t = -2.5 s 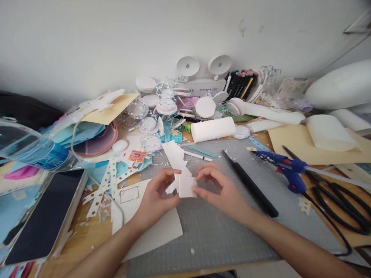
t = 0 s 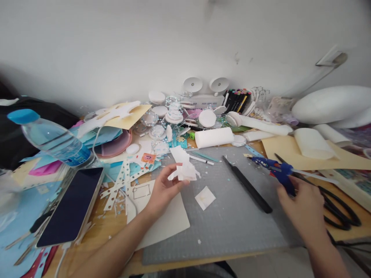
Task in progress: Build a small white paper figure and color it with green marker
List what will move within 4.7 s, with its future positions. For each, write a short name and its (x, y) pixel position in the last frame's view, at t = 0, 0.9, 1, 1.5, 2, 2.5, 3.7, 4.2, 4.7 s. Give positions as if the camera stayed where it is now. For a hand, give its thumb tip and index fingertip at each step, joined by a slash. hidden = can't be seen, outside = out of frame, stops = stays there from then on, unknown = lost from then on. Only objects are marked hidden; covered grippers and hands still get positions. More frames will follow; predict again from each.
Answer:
white paper figure: (185, 172) (185, 171) (186, 171) (191, 177) (191, 178) (190, 176) (189, 174) (192, 178) (193, 178)
blue hot glue gun: (278, 171) (244, 155) (234, 162) (231, 169) (229, 171) (232, 170) (232, 172) stops
left hand: (188, 180)/(183, 166) (188, 179)/(181, 167) (189, 179)/(182, 167) (196, 186)/(190, 172) (195, 187)/(190, 172) (194, 185)/(189, 171) (193, 183)/(187, 169) (197, 189)/(192, 173) (197, 189)/(191, 173)
right hand: (276, 181)/(285, 180) (233, 163)/(241, 172) (228, 169)/(235, 180) (227, 174)/(231, 181) (227, 175)/(231, 182) (228, 173)/(238, 184) (227, 173)/(229, 174) (227, 174)/(228, 175) (227, 174)/(230, 177)

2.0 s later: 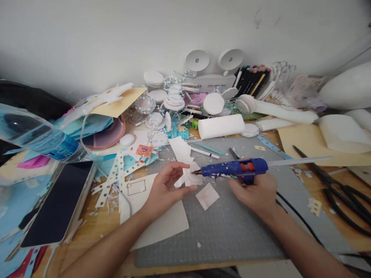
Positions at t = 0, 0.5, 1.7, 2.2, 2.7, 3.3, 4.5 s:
white paper figure: (191, 177) (189, 175) (188, 172) (192, 177) (192, 177) (187, 173) (186, 170)
blue hot glue gun: (238, 169) (242, 168) (241, 173) (241, 174) (244, 177) (252, 176) (344, 175)
left hand: (195, 187)/(189, 170) (194, 185)/(188, 169) (193, 182)/(186, 166) (197, 189)/(192, 171) (197, 190)/(191, 171) (192, 183)/(184, 168) (189, 181)/(181, 166)
right hand: (234, 173)/(239, 181) (236, 170)/(247, 184) (235, 171)/(237, 172) (235, 172)/(235, 173) (234, 173)/(238, 177) (239, 170)/(242, 174) (309, 184)/(313, 172)

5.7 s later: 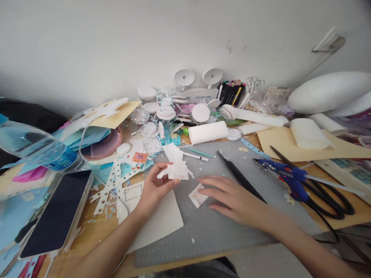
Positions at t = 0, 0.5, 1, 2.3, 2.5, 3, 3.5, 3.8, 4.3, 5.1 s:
white paper figure: (177, 171) (175, 168) (179, 171) (184, 175) (185, 177) (187, 183) (187, 183) (188, 182) (189, 185) (187, 181)
small white square piece: (198, 195) (203, 183) (206, 164) (205, 164) (203, 174) (197, 179) (194, 182) (192, 184) (193, 186) (188, 180)
left hand: (179, 180)/(172, 167) (176, 176)/(169, 165) (180, 180)/(175, 167) (186, 184)/(180, 171) (188, 187)/(182, 173) (192, 194)/(188, 177) (192, 195)/(188, 177) (192, 195)/(189, 177) (193, 199)/(190, 179) (187, 184)/(184, 180)
right hand: (213, 205)/(199, 196) (214, 182)/(204, 178) (206, 161)/(200, 159) (209, 162)/(207, 158) (207, 167)/(208, 165) (203, 172)/(203, 174) (201, 176)/(200, 176) (200, 177)/(198, 179) (200, 179)/(197, 183) (193, 182)/(194, 179)

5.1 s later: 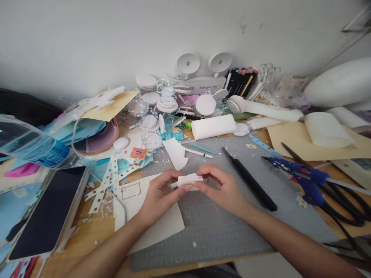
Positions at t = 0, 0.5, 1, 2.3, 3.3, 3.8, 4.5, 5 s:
white paper figure: (189, 181) (189, 184) (189, 187) (188, 177) (184, 180) (196, 188) stops
small white square piece: (190, 180) (190, 187) (192, 191) hidden hidden hidden hidden hidden
small orange packet: (139, 153) (139, 153) (139, 153) (139, 153) (139, 153) (139, 153) (133, 154) (156, 219)
white charging cable: (124, 209) (124, 209) (124, 209) (124, 209) (105, 272) (109, 262) (117, 222) (117, 222)
left hand: (189, 185)/(185, 180) (188, 186)/(183, 189) (189, 188)/(185, 201) (186, 185)/(185, 198) outside (103, 250)/(117, 237) (121, 161)/(131, 156) (98, 265)/(126, 255)
right hand: (195, 182)/(197, 179) (194, 186)/(197, 187) (193, 187)/(200, 191) (194, 185)/(192, 184) (191, 184)/(190, 178) (201, 183)/(198, 182) (198, 181)/(195, 180) (197, 183)/(194, 181)

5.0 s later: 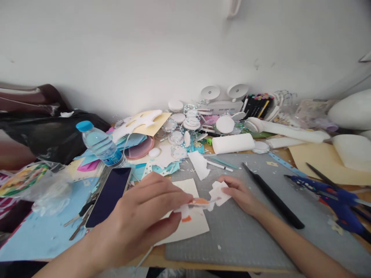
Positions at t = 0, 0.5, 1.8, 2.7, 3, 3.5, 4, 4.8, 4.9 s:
white paper figure: (219, 193) (222, 181) stops
torn white paper scrap: (199, 164) (199, 164) (199, 164) (199, 164) (199, 164) (202, 161) (201, 221) (200, 211) (200, 211)
small orange packet: (196, 204) (209, 203) (212, 207) (167, 158) stops
left hand: (178, 209)/(199, 200) (195, 208)/(211, 200) (205, 207)/(219, 199) (162, 159)/(171, 155) (181, 168)/(191, 164) (200, 159)/(199, 162) (206, 211)/(204, 217) (208, 197)/(207, 204) (207, 197)/(207, 204)
right hand: (222, 188)/(219, 187) (228, 194)/(227, 177) (228, 209)/(228, 202) (221, 182)/(220, 185) (215, 187)/(213, 191) (224, 178)/(222, 183) (209, 207)/(210, 210) (209, 199)/(209, 202) (209, 199)/(209, 202)

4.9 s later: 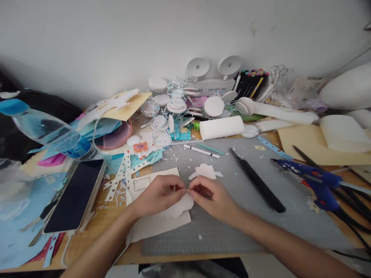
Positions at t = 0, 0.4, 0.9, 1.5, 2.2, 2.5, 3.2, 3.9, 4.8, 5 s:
white paper figure: (205, 171) (205, 171) (205, 171) (205, 171) (205, 171) (205, 171) (205, 171) (206, 166) (191, 169) (191, 168)
torn white paper scrap: (179, 205) (179, 206) (180, 205) (181, 203) (179, 203) (179, 204) (165, 171) (134, 195) stops
left hand: (187, 191)/(186, 197) (188, 191)/(187, 198) (188, 193)/(189, 198) (190, 195)/(187, 204) (190, 195)/(188, 202) (189, 193)/(188, 199) (167, 166)/(167, 153) (199, 175)/(201, 167) (188, 183)/(185, 173) (188, 183)/(184, 173)
right hand: (190, 192)/(190, 195) (192, 195)/(191, 199) (192, 194)/(192, 197) (191, 194)/(190, 192) (192, 195)/(191, 191) (192, 195)/(193, 198) (199, 183)/(204, 181) (220, 172)/(228, 172) (198, 188)/(213, 190) (197, 189)/(212, 190)

